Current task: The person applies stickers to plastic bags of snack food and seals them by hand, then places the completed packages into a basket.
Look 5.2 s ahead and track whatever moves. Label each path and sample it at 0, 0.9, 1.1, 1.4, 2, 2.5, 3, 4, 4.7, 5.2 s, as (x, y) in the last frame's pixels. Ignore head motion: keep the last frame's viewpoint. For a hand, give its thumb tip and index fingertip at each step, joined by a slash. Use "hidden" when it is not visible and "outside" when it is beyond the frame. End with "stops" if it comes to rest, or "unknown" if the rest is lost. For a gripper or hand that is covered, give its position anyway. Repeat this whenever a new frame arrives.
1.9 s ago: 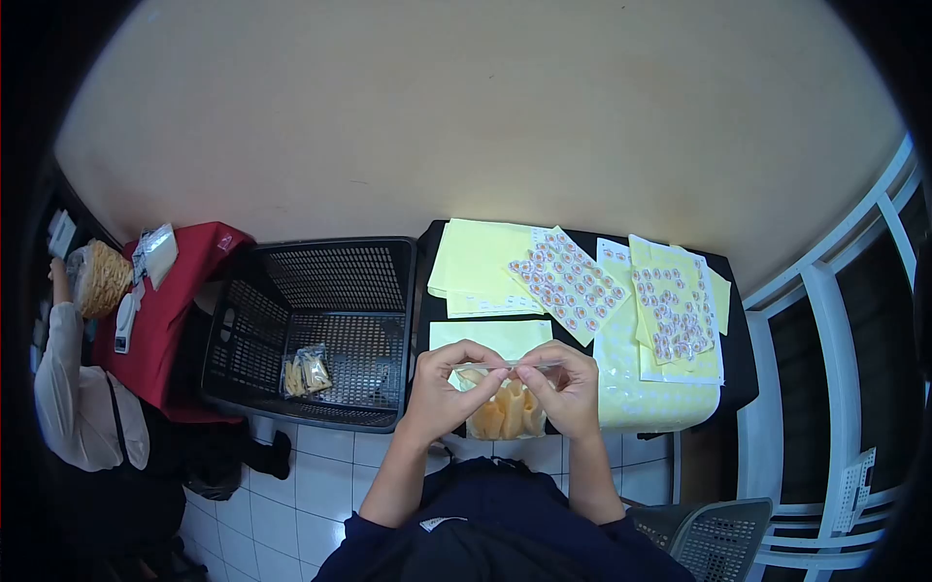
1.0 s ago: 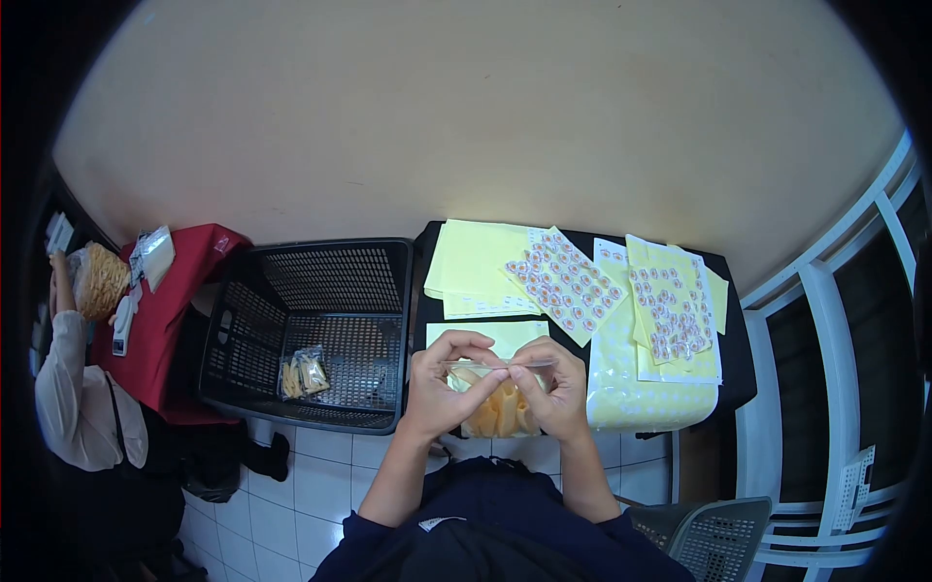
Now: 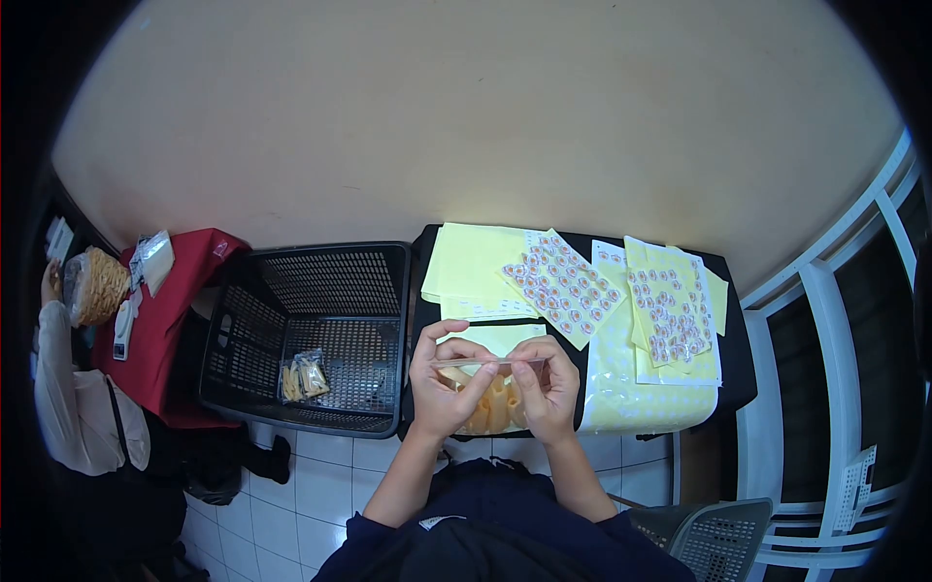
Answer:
clear zip bag of yellow snack sticks: (494, 402) (505, 386) (501, 382) (486, 383) (486, 388) (516, 411) (513, 409) (499, 390) (529, 335) (532, 324)
left hand: (493, 366)/(462, 322) (468, 350)/(469, 348) (464, 352)/(462, 351) (474, 356)/(472, 353) (481, 367)/(479, 361) (512, 389)/(511, 385) (497, 365)/(500, 369) (477, 347)/(486, 346) (498, 331)/(499, 326) (494, 328)/(499, 332)
right hand: (513, 364)/(517, 358) (552, 348)/(549, 344) (541, 359)/(545, 351) (499, 366)/(507, 354) (498, 363)/(503, 360) (526, 389)/(532, 388) (542, 368)/(548, 366) (542, 326)/(545, 329) (519, 341)/(524, 338) (509, 339)/(514, 335)

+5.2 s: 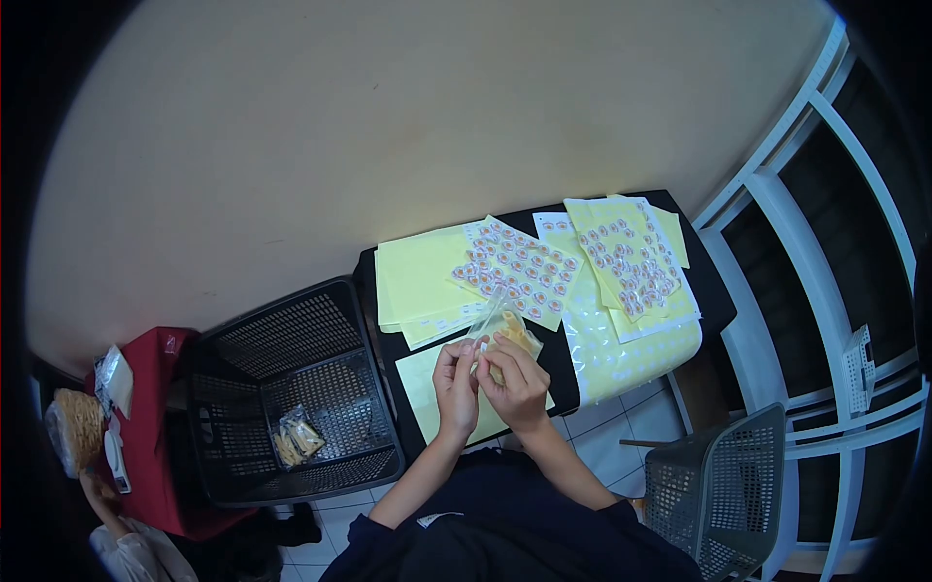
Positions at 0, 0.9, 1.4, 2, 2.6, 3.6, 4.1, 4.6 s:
clear zip bag of yellow snack sticks: (504, 333) (499, 367) (495, 385) (508, 396) (492, 357) (484, 353) (489, 353) (503, 337)
round pink and white sticker: hidden hidden hidden hidden (552, 277) (496, 348) (492, 353) (509, 344)
left hand: (466, 349)/(473, 351) (475, 344)/(476, 342) (472, 353)/(463, 343) (499, 372)/(497, 358) (495, 367)/(479, 337) (486, 364)/(474, 331) (484, 348)/(481, 333) (503, 346)/(495, 315)
right hand: (486, 357)/(490, 352) (487, 368)/(490, 347) (561, 285)/(556, 271) (552, 284)/(553, 280) (556, 277)/(558, 276) (500, 346)/(512, 338) (502, 351)/(521, 337) (515, 347)/(538, 303)

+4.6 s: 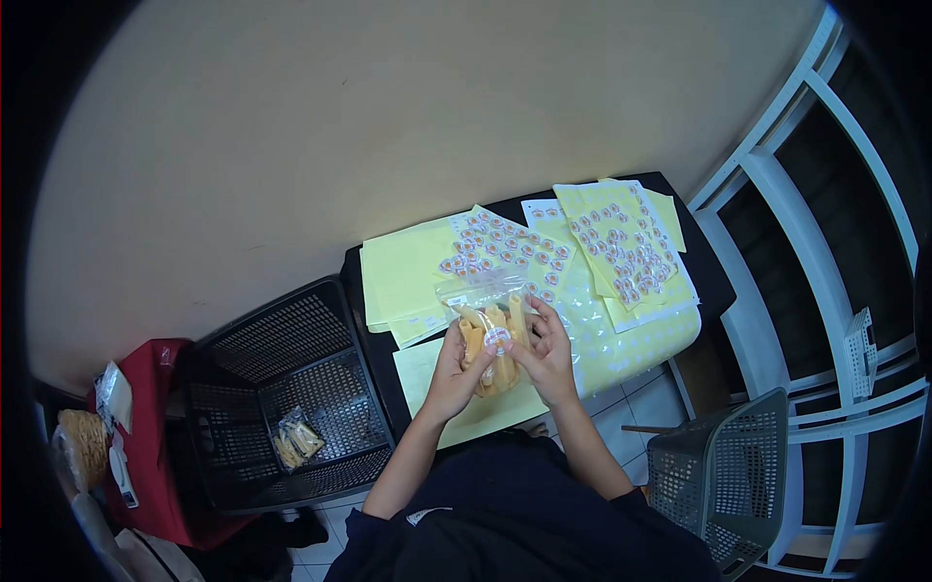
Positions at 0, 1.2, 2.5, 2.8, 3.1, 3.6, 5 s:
clear zip bag of yellow snack sticks: (491, 335) (633, 397) (754, 461) (695, 479) (695, 483) hidden hidden
clear zip bag of yellow snack sticks: (301, 435) (301, 435) (301, 435) (301, 435) (301, 435) (301, 435) (321, 420)
round pink and white sticker: (497, 342) (635, 405) (755, 464) (700, 481) hidden hidden hidden
left hand: (491, 345)/(482, 312) (620, 406)/(612, 360) (734, 431)/(728, 416) (671, 422)/(665, 414) (630, 423)/(626, 416) (529, 474)/(530, 478) (329, 432)/(307, 424)
right hand: (503, 345)/(527, 297) (643, 413)/(649, 390) (754, 471)/(756, 466) (699, 482)/(696, 486) (707, 487)/(699, 489) (707, 397)/(709, 402) (355, 474)/(353, 465)

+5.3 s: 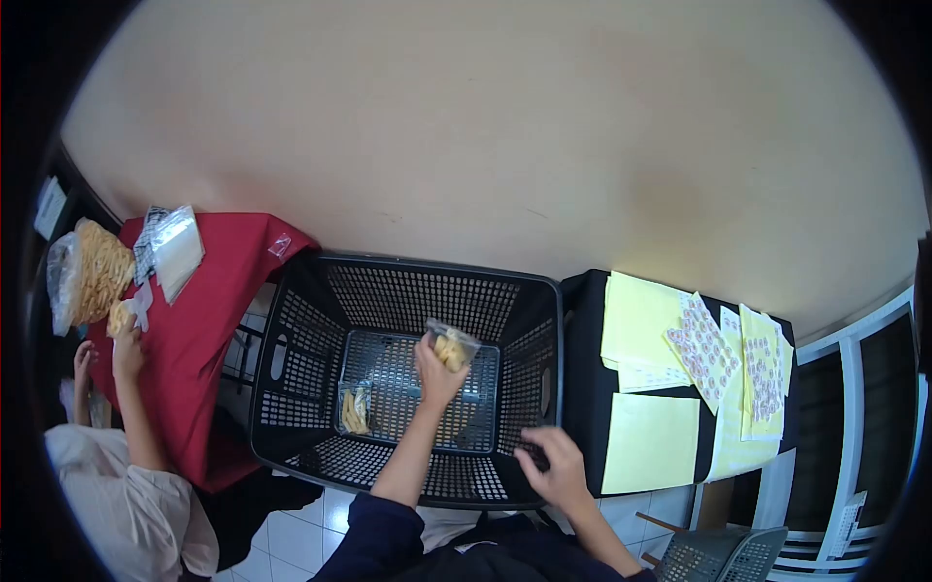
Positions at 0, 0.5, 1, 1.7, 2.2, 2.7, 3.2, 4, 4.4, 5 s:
clear zip bag of yellow snack sticks: (451, 349) (668, 476) (735, 501) (763, 508) (767, 497) (758, 485) (743, 464) (750, 458) (755, 463) (747, 463)
left hand: (463, 364)/(428, 334) (653, 464)/(622, 416) (715, 467)/(714, 461) (743, 483)/(745, 465) (746, 472)/(746, 447) (734, 459)/(732, 427) (716, 433)/(710, 403) (726, 431)/(710, 380) (730, 434)/(711, 388) (709, 435)/(708, 435)
right hand: (521, 451)/(529, 435) (671, 433)/(666, 424) (730, 466)/(731, 457) (747, 483)/(750, 476) (748, 471)/(753, 464) (736, 456)/(738, 450) (732, 430)/(731, 426) (741, 427)/(742, 423) (755, 427)/(751, 425) (756, 425)/(753, 419)

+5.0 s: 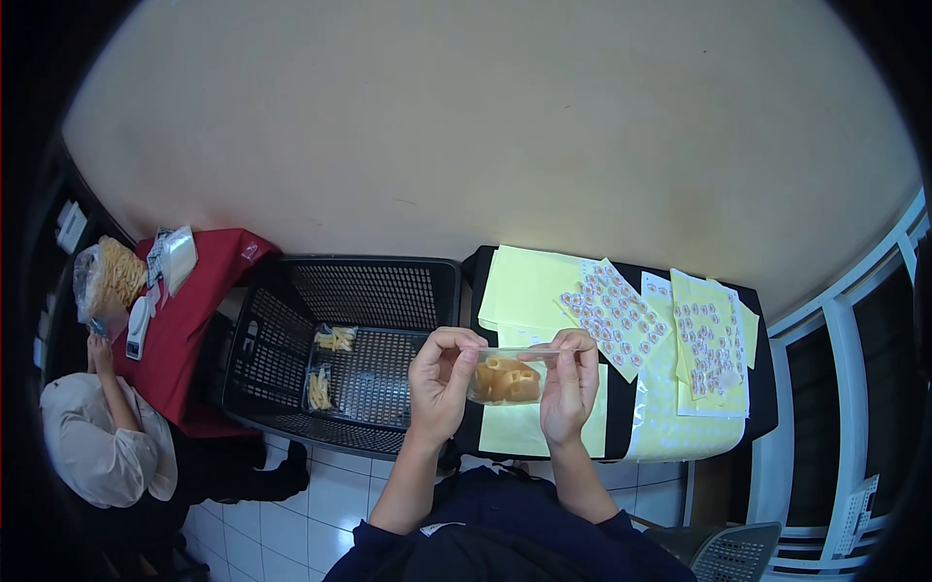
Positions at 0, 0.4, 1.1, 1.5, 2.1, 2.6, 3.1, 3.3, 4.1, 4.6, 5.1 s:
clear zip bag of yellow snack sticks: (507, 378) (488, 370) (517, 376) (542, 400) (553, 426) (560, 365) (575, 352) (574, 352) (578, 347) (531, 344) (475, 339)
round pink and white sticker: hidden hidden hidden hidden hidden hidden hidden (637, 326) (635, 323) (583, 330) (509, 349)
left hand: (471, 348)/(473, 349) (471, 349)/(469, 349) (514, 366)/(511, 359) (535, 395)/(532, 392) (554, 420)/(556, 408) (570, 316)/(599, 334) (582, 309)/(604, 326) (581, 311)/(604, 327) (562, 327)/(569, 316) (522, 352)/(515, 319) (472, 353)/(466, 322)
right hand: (566, 353)/(561, 346) (505, 359)/(512, 354) (529, 366)/(535, 362) (554, 397)/(557, 393) (587, 395)/(584, 390) (612, 337)/(606, 328) (615, 337)/(616, 331) (621, 335)/(623, 331) (635, 323)/(639, 323) (583, 332)/(588, 322) (512, 350)/(516, 349)

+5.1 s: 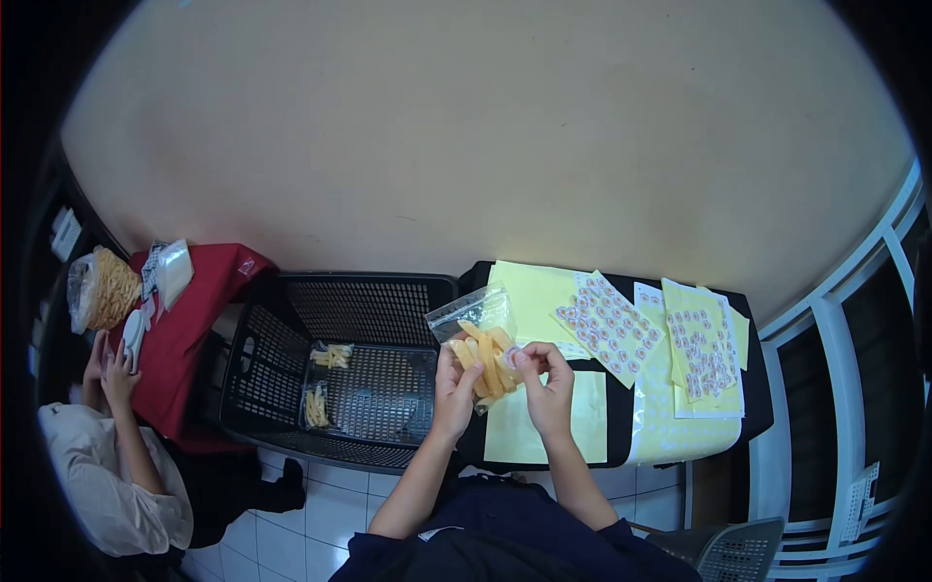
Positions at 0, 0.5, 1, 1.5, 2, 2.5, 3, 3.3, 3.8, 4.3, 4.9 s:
clear zip bag of yellow snack sticks: (481, 349) (461, 349) (462, 344) (469, 344) (484, 352) (492, 358) (448, 407) (453, 420) (515, 415) (545, 429) (555, 407)
round pink and white sticker: (514, 358) (478, 353) (480, 349) (487, 349) (493, 357) (499, 363) (451, 415) (457, 430) (516, 419) (542, 432) (556, 405)
blank yellow backing sheet: (545, 418) (545, 418) (545, 418) (545, 418) (545, 418) (545, 418) (545, 418) (545, 418) (546, 413) (559, 423) (692, 442)
left hand: (478, 363)/(470, 334) (452, 354)/(450, 329) (455, 354)/(453, 329) (480, 356)/(464, 328) (485, 356)/(473, 329) (492, 361)/(485, 337) (449, 407)/(444, 397) (462, 426)/(453, 415) (526, 418)/(518, 408) (554, 434)/(548, 423) (558, 403)/(541, 371)
right hand: (518, 358)/(520, 358) (486, 357)/(496, 362) (486, 353)/(496, 358) (488, 353)/(501, 359) (499, 358)/(526, 324) (507, 362)/(538, 330) (461, 419)/(486, 383) (468, 440)/(489, 404) (569, 450)/(601, 428) (576, 450)/(612, 418) (710, 468)/(726, 460)

